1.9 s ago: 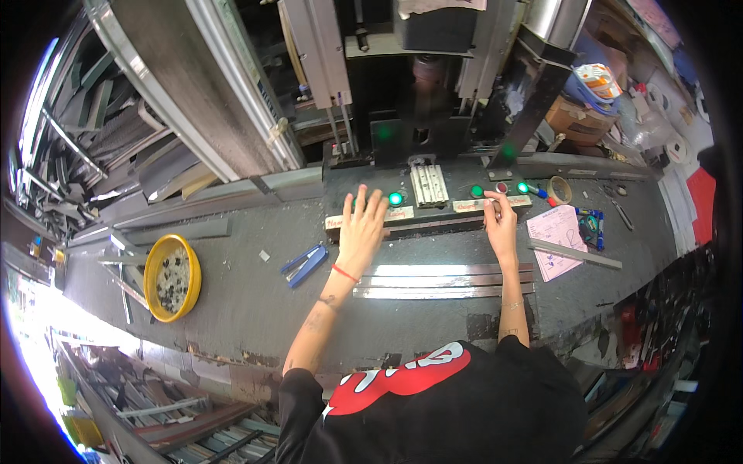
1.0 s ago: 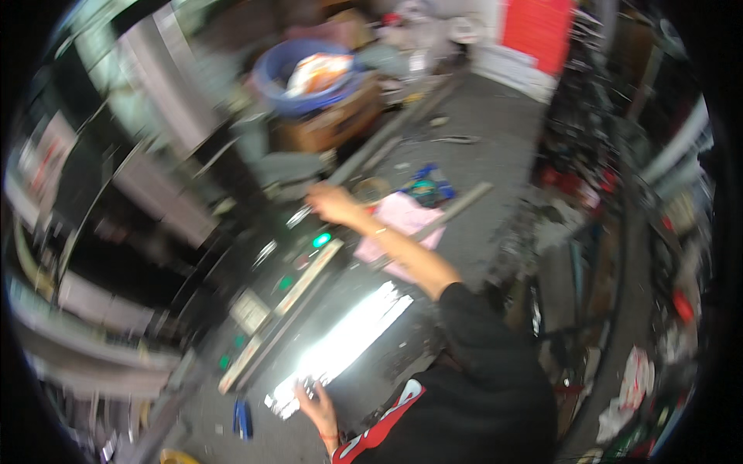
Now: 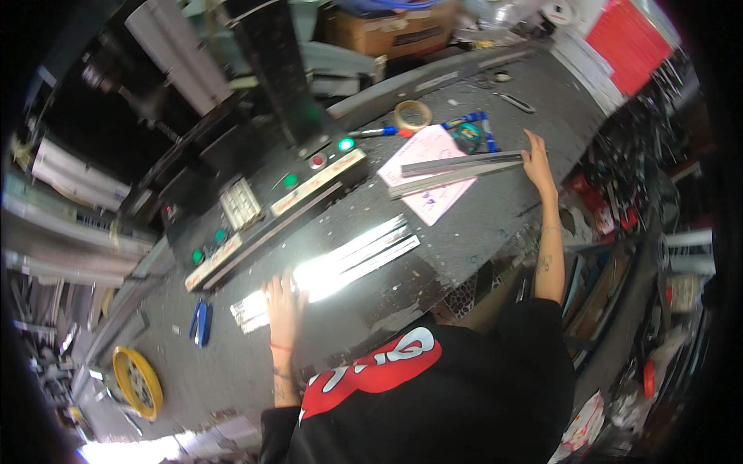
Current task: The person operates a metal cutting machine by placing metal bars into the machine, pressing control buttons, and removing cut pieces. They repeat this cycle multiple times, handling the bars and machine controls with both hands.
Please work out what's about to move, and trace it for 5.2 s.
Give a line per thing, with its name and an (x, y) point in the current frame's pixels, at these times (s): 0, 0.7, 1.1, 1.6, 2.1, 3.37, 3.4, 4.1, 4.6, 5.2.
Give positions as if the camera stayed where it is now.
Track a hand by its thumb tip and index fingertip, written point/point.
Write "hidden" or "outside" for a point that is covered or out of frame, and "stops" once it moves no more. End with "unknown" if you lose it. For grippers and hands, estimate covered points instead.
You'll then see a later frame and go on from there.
shiny metal bar: (323, 262) (154, 276) (138, 265) (141, 254) (177, 234) (168, 231) (168, 230) (160, 233) (151, 238) (151, 238)
left hand: (314, 291)/(292, 272) (145, 300)/(129, 289) (132, 279)/(122, 269) (140, 262)/(129, 253) (187, 238)/(177, 227) (183, 233)/(179, 222) (182, 233)/(179, 222) (177, 229)/(170, 221) (261, 361)/(253, 354) (280, 392)/(275, 384)
right hand: (524, 151)/(525, 130) (450, 146)/(444, 126) (395, 147)/(384, 128) (329, 190)/(317, 174) (251, 270)/(230, 261) (218, 277)/(205, 262) (217, 277)/(205, 262) (208, 272)/(204, 262) (223, 275)/(224, 245) (227, 253)/(232, 237)

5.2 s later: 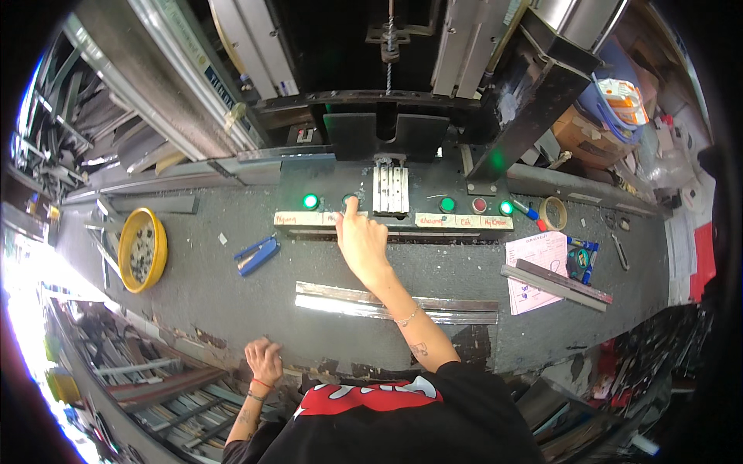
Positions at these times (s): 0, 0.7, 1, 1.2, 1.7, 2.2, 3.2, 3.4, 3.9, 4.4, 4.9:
left hand: (276, 354)/(278, 345) (264, 246)/(266, 233) (289, 159)/(290, 146) (285, 156)/(289, 147) (270, 159)/(275, 143) (186, 289)/(183, 280) (185, 283)/(183, 281) stops
right hand: (336, 216)/(350, 205) (306, 214)/(310, 196) (308, 215)/(310, 195) (306, 215)/(310, 196) (305, 224)/(304, 202) (323, 213)/(331, 198) (406, 233)/(407, 212) (342, 228)/(359, 205) (382, 229)/(395, 208) (446, 204)/(452, 204) (451, 194)/(454, 203)

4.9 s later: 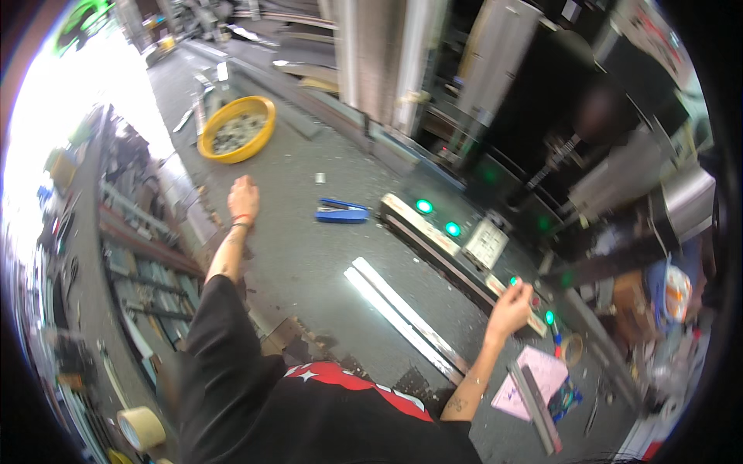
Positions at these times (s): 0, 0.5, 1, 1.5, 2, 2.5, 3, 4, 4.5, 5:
right hand: (519, 279)/(515, 288) (524, 277)/(522, 286) (525, 276)/(521, 284) (524, 276)/(520, 287) (515, 280)/(511, 288) (513, 281)/(510, 290) (515, 280)/(511, 290) (515, 281)/(513, 289) (521, 283)/(514, 294) (445, 238)/(456, 230)

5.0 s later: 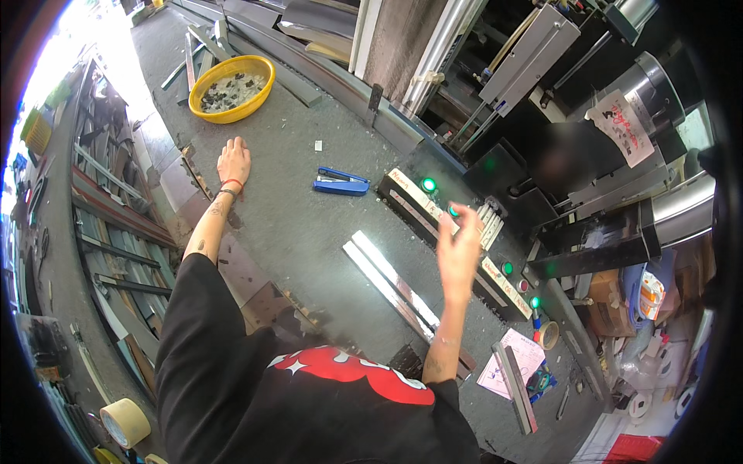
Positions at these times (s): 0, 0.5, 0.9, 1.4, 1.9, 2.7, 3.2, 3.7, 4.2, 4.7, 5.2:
shiny metal bar: (431, 135) (431, 135) (431, 135) (431, 135) (431, 135) (431, 135) (431, 135) (424, 129) (440, 154) (452, 168) (509, 229)
left hand: (244, 149)/(242, 146) (244, 149)/(242, 146) (243, 148)/(241, 145) (242, 147)/(240, 144) (245, 147)/(245, 142) (425, 359)/(424, 337) (412, 342)/(432, 317) (397, 108)/(389, 100) (423, 146)/(420, 126) (420, 157)/(428, 150) (447, 180)/(454, 175)
right hand: (449, 218)/(458, 211) (415, 204)/(434, 186) (416, 186)/(433, 169) (431, 213)/(448, 202) (414, 233)/(428, 219) (403, 354)/(397, 331) (390, 338)/(394, 322) (328, 327)/(329, 320) (467, 278)/(471, 272) (555, 298)/(565, 292) (561, 308)/(566, 300)

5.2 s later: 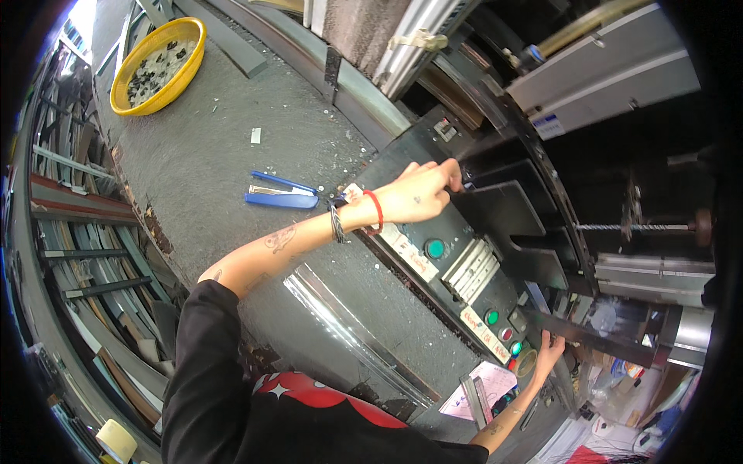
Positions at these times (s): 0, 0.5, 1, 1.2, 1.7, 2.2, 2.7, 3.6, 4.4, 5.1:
shiny metal bar: (505, 246) (507, 256) (502, 248) (503, 253) (516, 265) (516, 265) hidden hidden hidden hidden
left hand: (433, 191)/(445, 184) (428, 193)/(440, 189) (429, 190)/(437, 184) (408, 229)/(420, 216) (371, 236)/(401, 221) (394, 249)/(430, 243) (234, 240)/(233, 218) (194, 180)/(188, 170) stops
right hand: (545, 331)/(552, 322) (545, 337)/(557, 327) (544, 337)/(557, 327) (545, 343)/(558, 336) (525, 378)/(534, 370) (472, 321)/(490, 311) (487, 299)/(486, 308) (421, 274)/(427, 279) stops

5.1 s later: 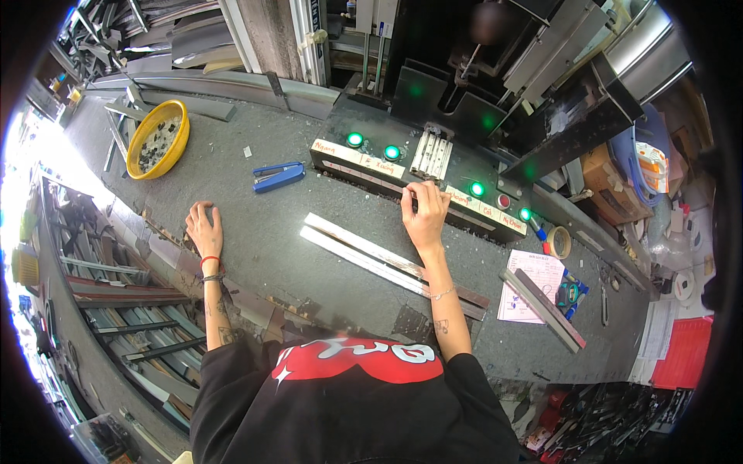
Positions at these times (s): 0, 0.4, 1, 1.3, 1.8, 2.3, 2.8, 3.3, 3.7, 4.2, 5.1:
shiny metal bar: hidden hidden hidden hidden hidden hidden hidden hidden hidden (503, 156) (544, 295)
right hand: (405, 190)/(410, 190) (405, 190)/(410, 190) (405, 190)/(411, 190) (417, 198)/(420, 193) (467, 203)/(476, 190) (468, 194)/(476, 191) (469, 188)/(474, 192) (516, 248)/(515, 242) (545, 209)/(547, 200) (540, 184)/(543, 175) (565, 341)/(578, 333)

